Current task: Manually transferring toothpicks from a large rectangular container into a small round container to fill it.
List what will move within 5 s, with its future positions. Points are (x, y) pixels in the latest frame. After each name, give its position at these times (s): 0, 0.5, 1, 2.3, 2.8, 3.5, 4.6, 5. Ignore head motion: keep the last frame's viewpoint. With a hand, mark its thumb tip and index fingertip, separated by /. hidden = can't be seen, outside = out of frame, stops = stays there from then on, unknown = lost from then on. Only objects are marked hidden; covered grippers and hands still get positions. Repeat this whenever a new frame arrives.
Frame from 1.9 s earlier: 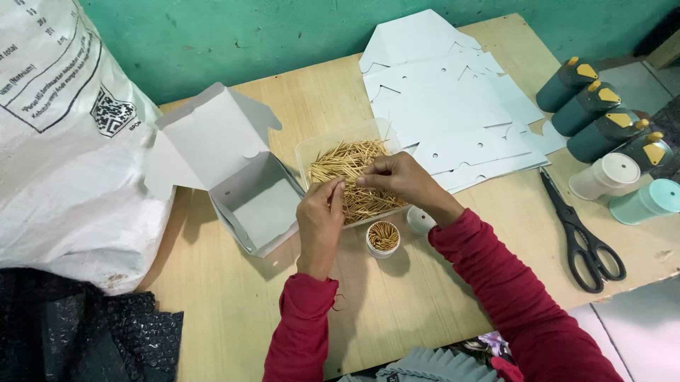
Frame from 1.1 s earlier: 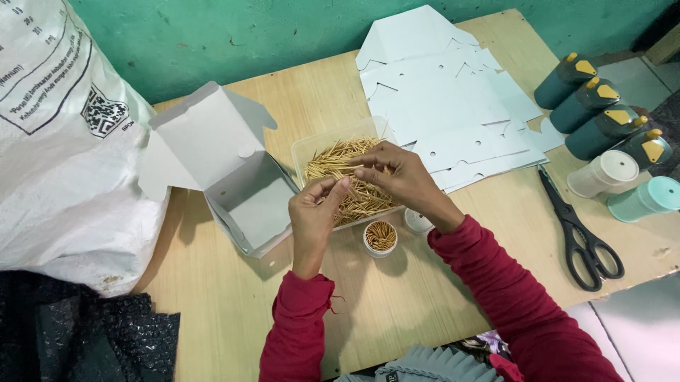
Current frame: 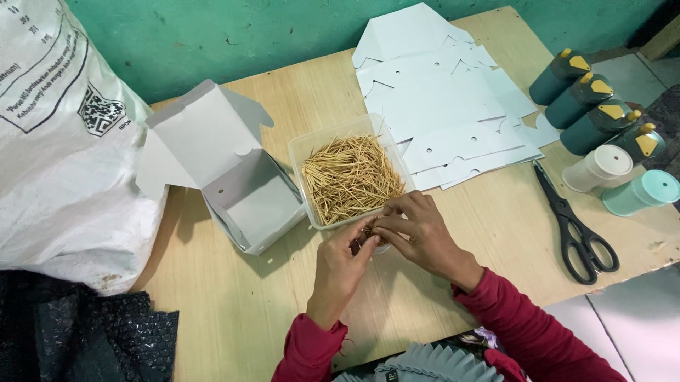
small bunch of toothpicks: hidden hidden hidden hidden (311, 137) (343, 141) (371, 155) (358, 145)
left hand: (380, 236)/(376, 212) (367, 233)/(368, 217) (304, 161)/(307, 156) (334, 152)/(334, 149) (315, 137)/(312, 136) (330, 147)/(333, 143) (331, 150)/(335, 153) (335, 142)/(335, 142)
right hand: (378, 229)/(375, 225) (379, 226)/(372, 214) (337, 142)/(331, 145) (371, 139)/(360, 144) (348, 146)/(346, 147) (358, 146)/(356, 148) (379, 163)/(382, 157) (376, 156)/(374, 153)

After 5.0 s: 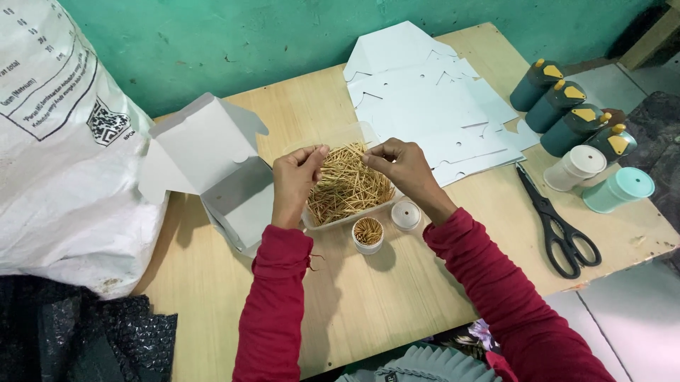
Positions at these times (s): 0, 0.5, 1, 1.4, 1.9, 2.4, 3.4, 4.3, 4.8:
small bunch of toothpicks: (346, 152) (338, 166) (335, 167) (342, 168) (338, 170) (347, 176) (370, 227) (364, 218) hidden
left hand: (324, 149)/(326, 151) (334, 162)/(335, 161) (334, 169)/(330, 159) (338, 166)/(338, 160) (336, 171)/(334, 166) (352, 179)/(354, 178) (371, 231)/(366, 218) (355, 223)/(358, 219) (300, 167)/(307, 158)
right hand: (363, 162)/(362, 159) (340, 172)/(341, 172) (343, 172)/(343, 170) (345, 170)/(343, 174) (348, 182)/(348, 138) (350, 181)/(346, 168) (371, 226)/(368, 222) (375, 214)/(371, 210) (327, 164)/(330, 163)

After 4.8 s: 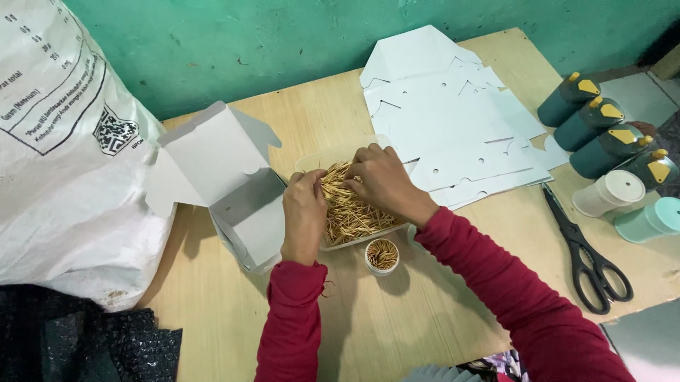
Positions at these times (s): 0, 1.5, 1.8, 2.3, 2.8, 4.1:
small bunch of toothpicks: hidden (350, 172) (348, 169) (314, 168) (328, 170) (328, 167)
left hand: (316, 184)/(324, 174) (348, 176)/(350, 167) (350, 178)/(353, 170) (315, 175)/(321, 170) (333, 176)/(337, 172) (334, 176)/(337, 172)
right hand: (345, 180)/(348, 179) (369, 155)/(379, 155) (348, 155)/(353, 154) (353, 162)/(353, 166) (351, 154)/(348, 154) (375, 152)/(378, 155)

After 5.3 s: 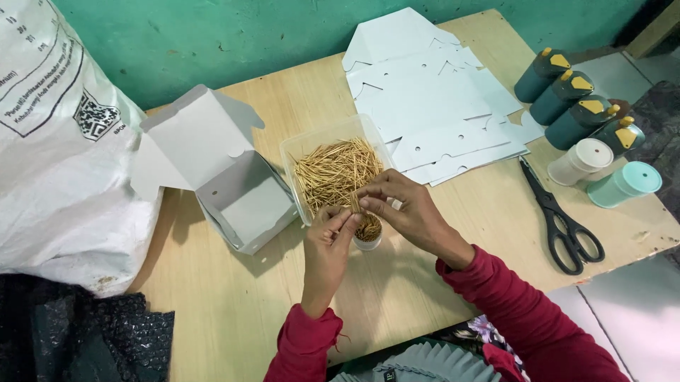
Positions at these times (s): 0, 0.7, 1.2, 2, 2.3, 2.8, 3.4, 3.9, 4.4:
small bunch of toothpicks: (355, 204) (358, 223) hidden hidden hidden hidden hidden hidden hidden
left hand: (358, 214)/(361, 206) (362, 232)/(362, 216) (375, 245)/(346, 220) (324, 172)/(327, 161) (316, 168)/(321, 155) (312, 169)/(319, 156) (309, 169)/(309, 151) (324, 172)/(321, 159) (317, 169)/(318, 167)
right hand: (362, 202)/(355, 193) (365, 222)/(360, 218) (360, 250)/(358, 211) (358, 139)/(359, 143) (351, 150)/(354, 156) (350, 143)/(353, 149) (353, 147)/(355, 152) (351, 144)/(356, 144) (326, 140)/(336, 149)

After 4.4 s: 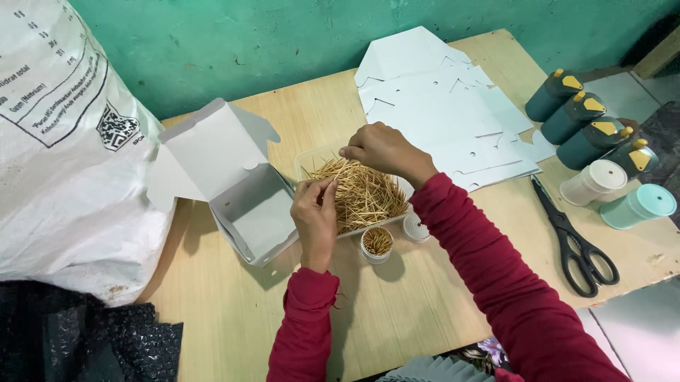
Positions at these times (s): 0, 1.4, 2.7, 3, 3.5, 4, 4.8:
small bunch of toothpicks: (334, 178) (316, 173) (320, 172) (319, 170) (327, 167) stops
left hand: (333, 183)/(335, 181) (312, 179)/(323, 172) (321, 179)/(325, 173) (318, 179)/(322, 172) (323, 180)/(324, 171) stops
right hand: (344, 154)/(352, 164) (373, 150)/(373, 151) (341, 152)/(354, 160) (343, 159)/(341, 160) (348, 155)/(333, 143) (346, 160)/(347, 163) (360, 147)/(363, 148)

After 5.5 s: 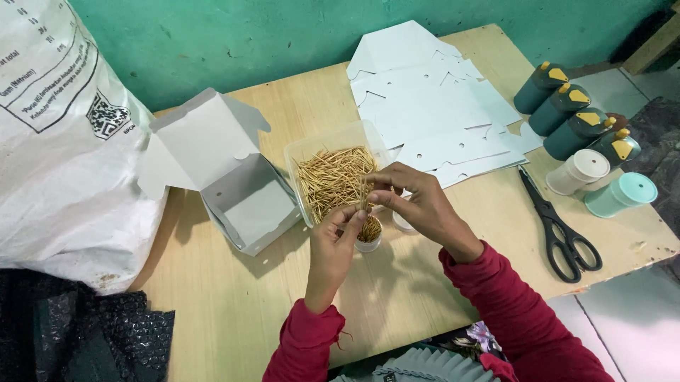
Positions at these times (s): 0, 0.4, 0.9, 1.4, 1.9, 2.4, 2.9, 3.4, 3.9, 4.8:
small bunch of toothpicks: (364, 201) (360, 222) hidden hidden hidden hidden hidden hidden hidden hidden
small bunch of toothpicks: hidden hidden hidden hidden hidden hidden (307, 158) (303, 166) (312, 164) (323, 162)
left hand: (362, 210)/(369, 207) (367, 233)/(360, 214) (371, 248)/(353, 219) (366, 251)/(353, 225) (329, 174)/(332, 167) (318, 170)/(323, 160) (310, 168)/(310, 155) (302, 165)/(307, 162) (312, 167)/(312, 164) (323, 170)/(325, 164)
right hand: (370, 195)/(363, 183) (363, 222)/(359, 213) (362, 245)/(356, 216) (366, 242)/(358, 210) (359, 150)/(355, 153) (350, 147)/(352, 153) (339, 145)/(338, 142) (340, 142)/(333, 141) (340, 155)/(340, 157) (335, 150)/(338, 138)

